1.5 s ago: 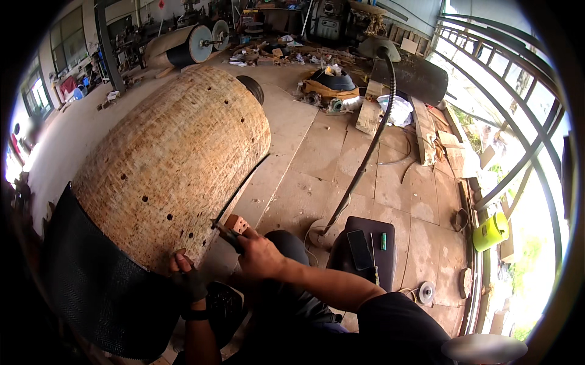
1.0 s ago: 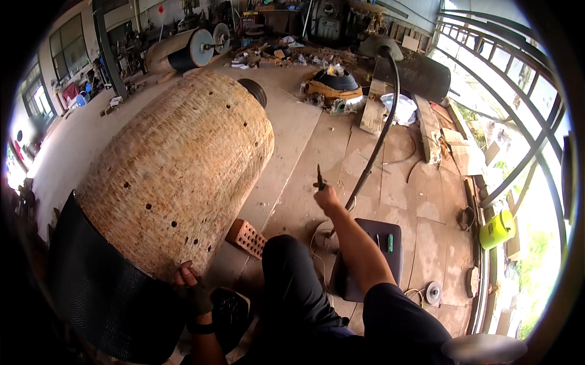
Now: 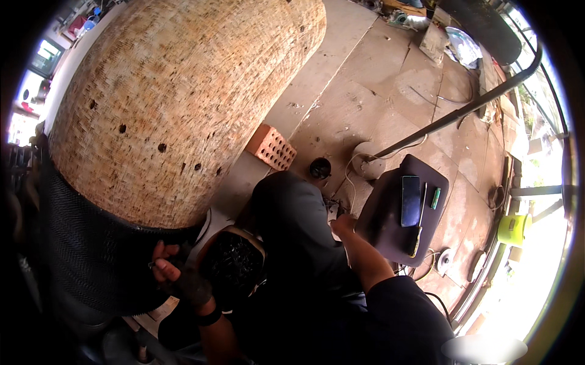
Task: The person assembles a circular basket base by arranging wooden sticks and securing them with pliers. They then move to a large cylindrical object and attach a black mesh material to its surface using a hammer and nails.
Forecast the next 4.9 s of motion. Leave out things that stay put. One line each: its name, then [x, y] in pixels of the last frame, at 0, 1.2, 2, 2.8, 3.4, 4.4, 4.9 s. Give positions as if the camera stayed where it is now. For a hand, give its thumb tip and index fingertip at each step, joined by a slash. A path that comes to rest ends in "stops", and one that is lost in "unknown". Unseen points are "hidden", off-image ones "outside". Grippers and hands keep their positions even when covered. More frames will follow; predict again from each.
short serrated metal strip: [205, 225] [174, 213] [165, 216] [166, 218] [168, 221] [158, 225] [143, 228]
left hand: [153, 264]/[159, 244] [191, 256]/[184, 251] [228, 282]/[222, 276] [229, 282]/[218, 272] [221, 284]/[215, 278] [131, 257]/[127, 247] [127, 245]/[117, 231]
right hand: [326, 222]/[335, 220] [189, 225]/[179, 216] [186, 224]/[173, 220] [187, 227]/[175, 223] [190, 230]/[176, 224] [176, 239]/[171, 232] [177, 239]/[168, 232]

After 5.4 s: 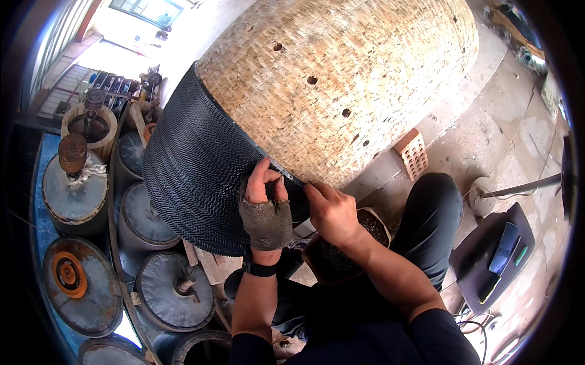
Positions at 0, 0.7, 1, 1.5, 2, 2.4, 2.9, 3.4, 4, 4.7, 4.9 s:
left hand: [281, 181]/[268, 159] [280, 179]/[267, 156] [278, 178]/[273, 156] [277, 186]/[273, 167] [276, 183]/[273, 159] [272, 179]/[276, 149] [263, 176]/[268, 144] [274, 176]/[277, 147] [281, 169]/[289, 137] [291, 167]/[275, 130] [295, 166]/[274, 130]
right hand: [316, 202]/[308, 187] [315, 203]/[308, 188] [313, 204]/[307, 188] [309, 209]/[306, 189] [309, 210]/[307, 190] [306, 215]/[302, 189] [460, 185]/[461, 182] [431, 256]/[435, 257] [442, 239]/[447, 235] [358, 197]/[362, 176] [356, 194]/[358, 174]

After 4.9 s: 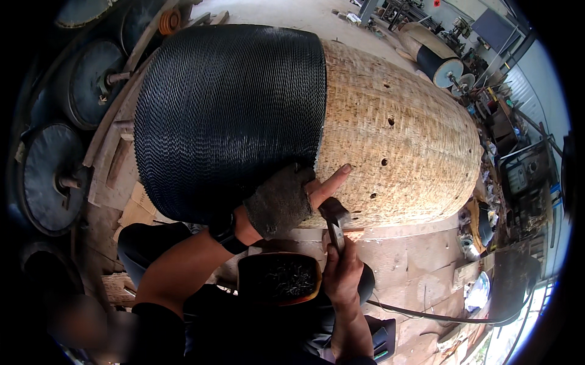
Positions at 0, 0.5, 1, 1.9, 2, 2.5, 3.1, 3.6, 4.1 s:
hammer with wooden handle: [335, 224] [333, 226] [339, 231] [340, 231] [344, 234] [346, 234] [354, 246] [340, 219] [336, 218]
left hand: [312, 197]/[342, 169] [311, 196]/[345, 172] [311, 193]/[345, 169] [302, 210]/[298, 179] [304, 211]/[298, 179] [306, 210]/[302, 178] [305, 214]/[302, 178] stops

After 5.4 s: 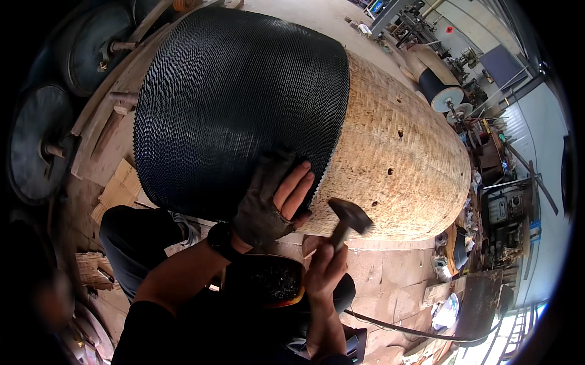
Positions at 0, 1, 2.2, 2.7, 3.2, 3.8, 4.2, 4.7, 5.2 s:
hammer with wooden handle: [346, 224] [334, 209] [382, 272] [341, 222] [373, 246] [346, 220] [340, 206] [346, 182] [338, 206]
left hand: [305, 215]/[308, 176] [310, 214]/[307, 175] [305, 211]/[313, 174] [303, 212]/[313, 174] [308, 209]/[314, 172] [308, 210]/[313, 172] [306, 213]/[310, 172] [269, 285]/[266, 276] [269, 284]/[267, 276]
right hand: [325, 244]/[324, 246] [326, 234]/[312, 243] [337, 257]/[335, 255] [330, 243]/[324, 249] [342, 252]/[333, 250] [333, 242]/[330, 243] [326, 229]/[320, 236] [337, 204]/[318, 216] [331, 228]/[316, 238]

